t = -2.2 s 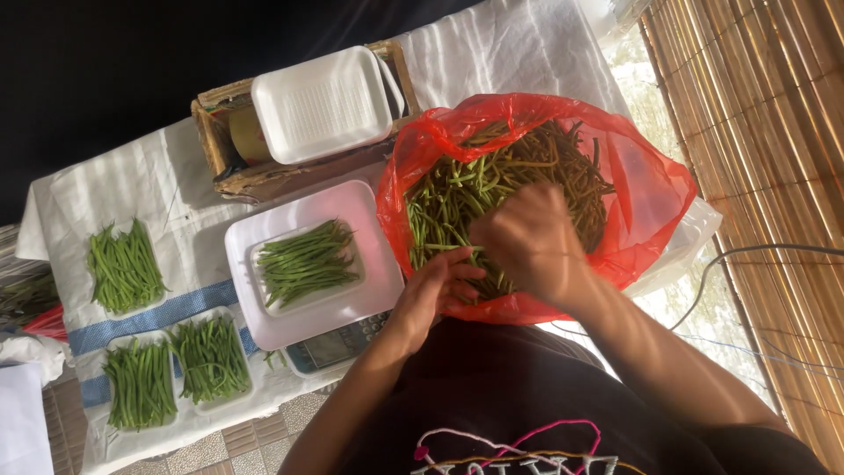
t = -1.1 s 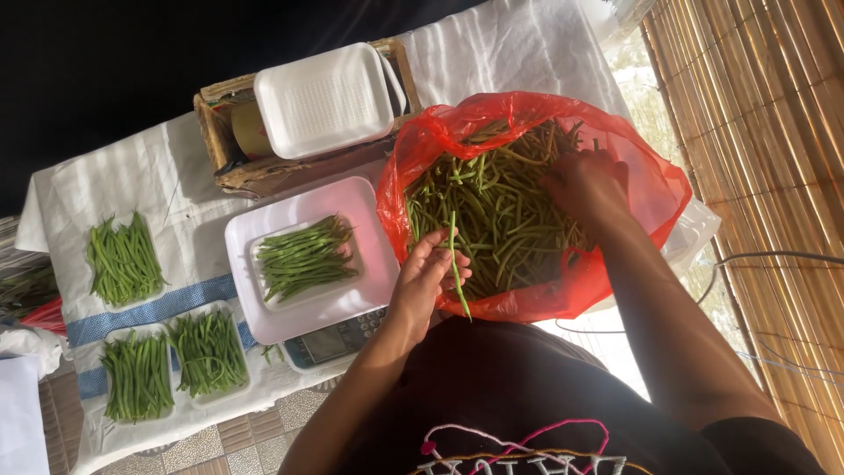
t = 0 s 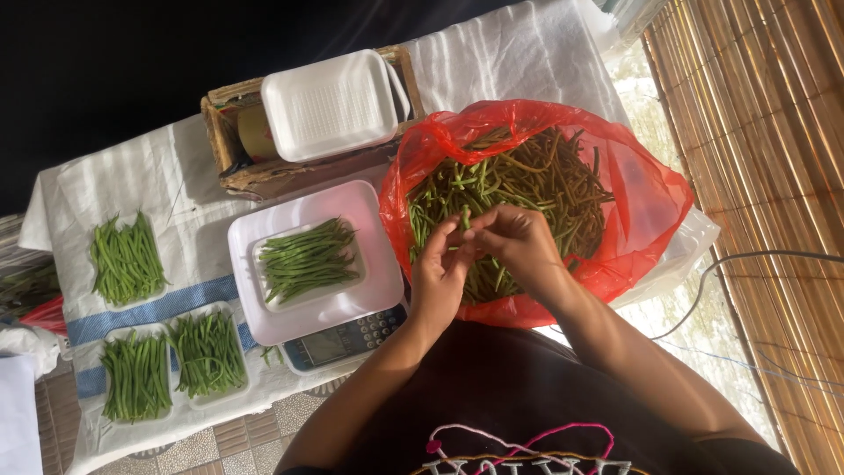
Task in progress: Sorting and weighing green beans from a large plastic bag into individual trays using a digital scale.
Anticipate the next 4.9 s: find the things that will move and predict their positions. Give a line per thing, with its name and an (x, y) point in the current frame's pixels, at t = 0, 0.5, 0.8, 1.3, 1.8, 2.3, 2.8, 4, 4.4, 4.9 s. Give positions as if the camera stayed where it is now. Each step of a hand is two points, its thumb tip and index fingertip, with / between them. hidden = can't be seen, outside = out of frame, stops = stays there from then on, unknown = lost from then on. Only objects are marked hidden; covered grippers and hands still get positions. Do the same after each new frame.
bunch of green beans: (466, 224) (459, 257) (469, 258) (464, 231) (442, 252) (454, 259) (463, 239) (445, 254) (446, 255) (441, 263)
left hand: (472, 242)/(466, 215) (458, 245)/(462, 230) (470, 240)/(474, 224) (475, 237)/(478, 222) (435, 234)/(442, 226) (447, 241)/(455, 231) (451, 225)/(456, 218) (432, 234)/(436, 224) (436, 236)/(440, 226) (430, 243)/(433, 231)
right hand: (466, 236)/(463, 233) (528, 207)/(532, 200) (517, 201)/(515, 200) (465, 237)/(463, 236) (551, 186)/(543, 181) (540, 170)/(541, 161) (496, 272)/(498, 264) (535, 248)/(565, 249) (534, 236)/(549, 228) (537, 228)/(538, 213)

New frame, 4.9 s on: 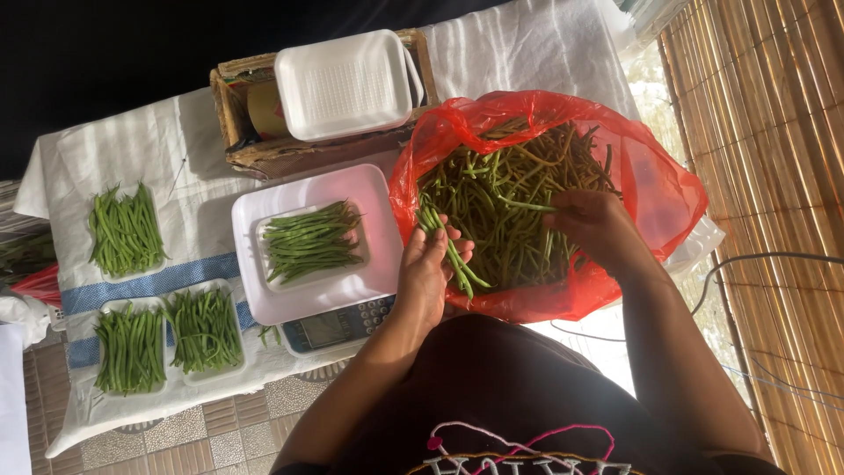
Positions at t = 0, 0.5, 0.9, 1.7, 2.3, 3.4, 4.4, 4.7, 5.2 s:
bunch of green beans: (450, 251) (473, 230) (471, 222) (454, 214) (388, 228) (292, 234) (292, 232) hidden hidden
left hand: (440, 230)/(443, 218) (469, 218)/(474, 205) (467, 216)/(465, 199) (454, 207)/(450, 188) (396, 230)/(377, 207) (235, 299)/(223, 293) (212, 347)/(202, 343) (289, 304)/(282, 291) (258, 321)/(252, 308)
right hand: (549, 221)/(550, 207) (504, 228)/(510, 214) (499, 227)/(503, 221) (508, 195)/(513, 184) (382, 214)/(405, 203) (309, 246)/(308, 226) (299, 241)/(304, 223) (312, 217)/(307, 219) (307, 211)/(302, 214)

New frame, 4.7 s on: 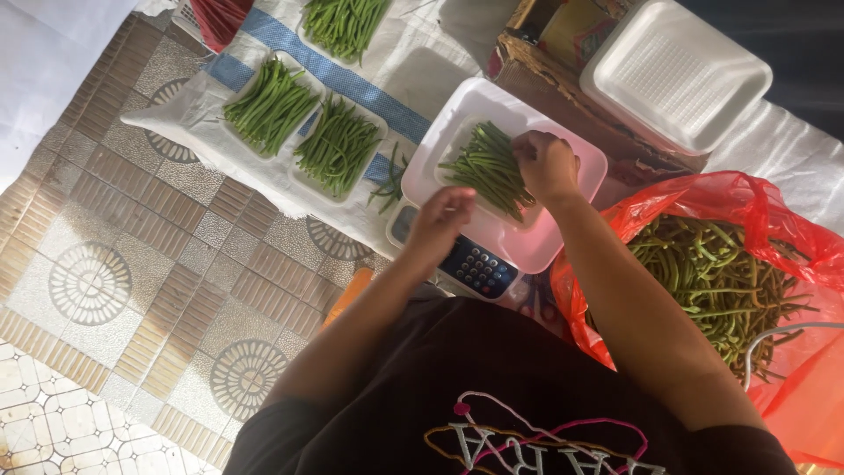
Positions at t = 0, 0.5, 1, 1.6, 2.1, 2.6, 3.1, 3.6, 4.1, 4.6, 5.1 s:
bunch of green beans: hidden hidden hidden hidden hidden hidden (734, 319) (720, 317) (716, 338) (704, 319) (710, 306)
left hand: (472, 208)/(473, 192) (432, 196)/(433, 180) (426, 184)/(423, 167) (603, 217)/(608, 207) (616, 252)/(621, 247) (629, 270)/(632, 260) (629, 281)/(630, 270) (627, 290)/(641, 282) (697, 339)/(708, 332) (701, 327)/(711, 329) (712, 319)/(721, 315)
right hand: (521, 151)/(514, 147) (521, 141)/(514, 140) (606, 159)/(600, 143) (838, 397)/outside (727, 374)/(722, 400) (696, 346)/(708, 357) (755, 359)/(780, 340) (722, 352)/(725, 344) (739, 346)/(733, 336) (746, 365)/(749, 350) (709, 341)/(712, 329)

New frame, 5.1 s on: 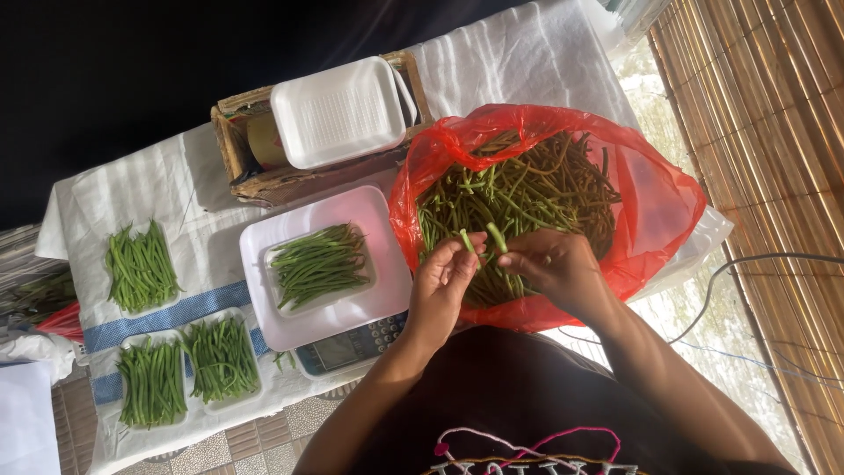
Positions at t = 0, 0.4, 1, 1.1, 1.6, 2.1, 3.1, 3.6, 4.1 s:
bunch of green beans: (468, 245) (477, 271) (449, 258) (451, 257) (449, 257) (451, 257) (320, 286) (303, 288) (312, 284)
left hand: (475, 255)/(484, 241) (487, 274)/(485, 269) (455, 250)/(457, 246) (455, 251)/(457, 244) (452, 256)/(455, 253) (458, 256)/(463, 249) (311, 328)/(322, 315) (298, 319)/(287, 330) (309, 310)/(295, 322)
right hand: (499, 262)/(497, 250) (481, 282)/(476, 278) (551, 261)/(556, 250) (556, 255)/(554, 239) (575, 249)/(562, 247) (484, 254)/(482, 243) (336, 309)/(331, 302) (307, 301)/(297, 299) (327, 294)/(334, 301)

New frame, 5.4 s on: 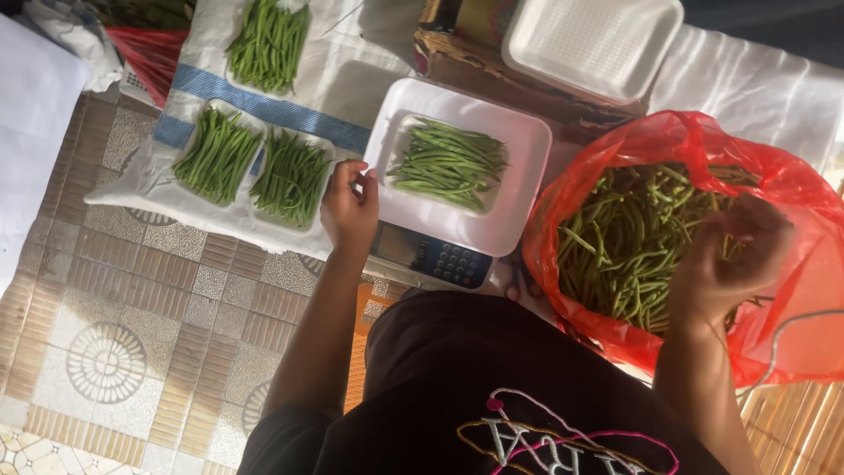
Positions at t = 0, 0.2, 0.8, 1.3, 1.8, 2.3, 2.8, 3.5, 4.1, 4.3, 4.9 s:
bunch of green beans: hidden hidden hidden (723, 288) (606, 292) (637, 263) (707, 304) (621, 262) (652, 284) (660, 297) (631, 283)
left hand: (370, 174)/(365, 170) (399, 167)/(398, 163) (525, 208)/(529, 205) (626, 261)/(621, 273) (630, 290)/(631, 290) (643, 272)/(641, 271) (707, 297)/(736, 295) (632, 246)/(639, 247) (661, 262)/(668, 263) (672, 271)/(679, 273) (629, 269)/(639, 258)
right hand: (724, 220)/(743, 201) (807, 273)/(819, 252) (714, 307)/(706, 306) (715, 312)/(710, 308) (728, 320)/(727, 313) (728, 306)/(735, 307) (713, 313)/(721, 314) (669, 306)/(679, 313) (723, 314)/(714, 311) (715, 307)/(712, 302) (658, 294)/(633, 292)

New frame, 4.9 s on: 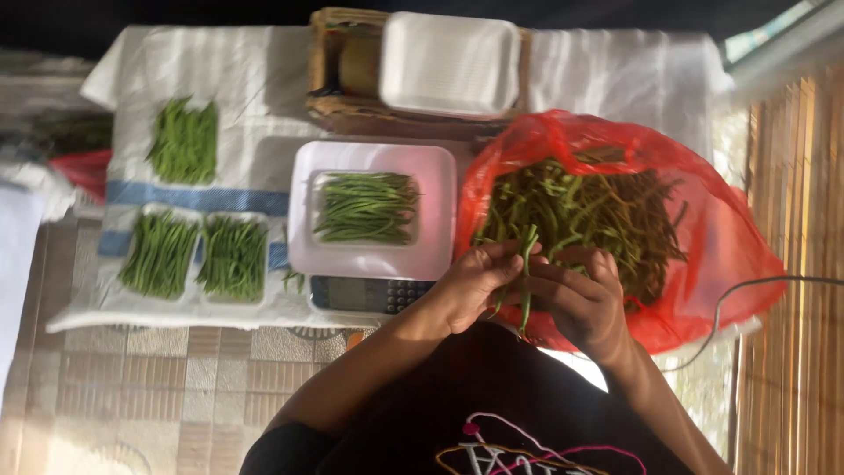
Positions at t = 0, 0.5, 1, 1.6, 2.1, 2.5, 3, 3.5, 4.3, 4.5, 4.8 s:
bunch of green beans: (526, 274) (405, 247) (361, 255) (369, 183) (359, 187) hidden hidden hidden hidden hidden hidden
left hand: (526, 261)/(537, 247) (406, 235)/(417, 232) (351, 253)/(365, 234) (320, 309)/(318, 296) (292, 333)/(289, 323) (290, 334)/(290, 323) (289, 334)/(289, 325) (294, 324)/(293, 315) (475, 258)/(487, 255) (558, 294)/(562, 283) (550, 272)/(560, 266)
right hand: (539, 279)/(522, 283) (415, 240)/(403, 237) (360, 259)/(364, 264) (375, 183)/(380, 177) (364, 183)/(360, 175) (370, 173)/(357, 168) (384, 174)/(365, 178) (389, 169)/(361, 160) (684, 269)/(674, 248) (643, 290)/(643, 276) (635, 314)/(625, 301)

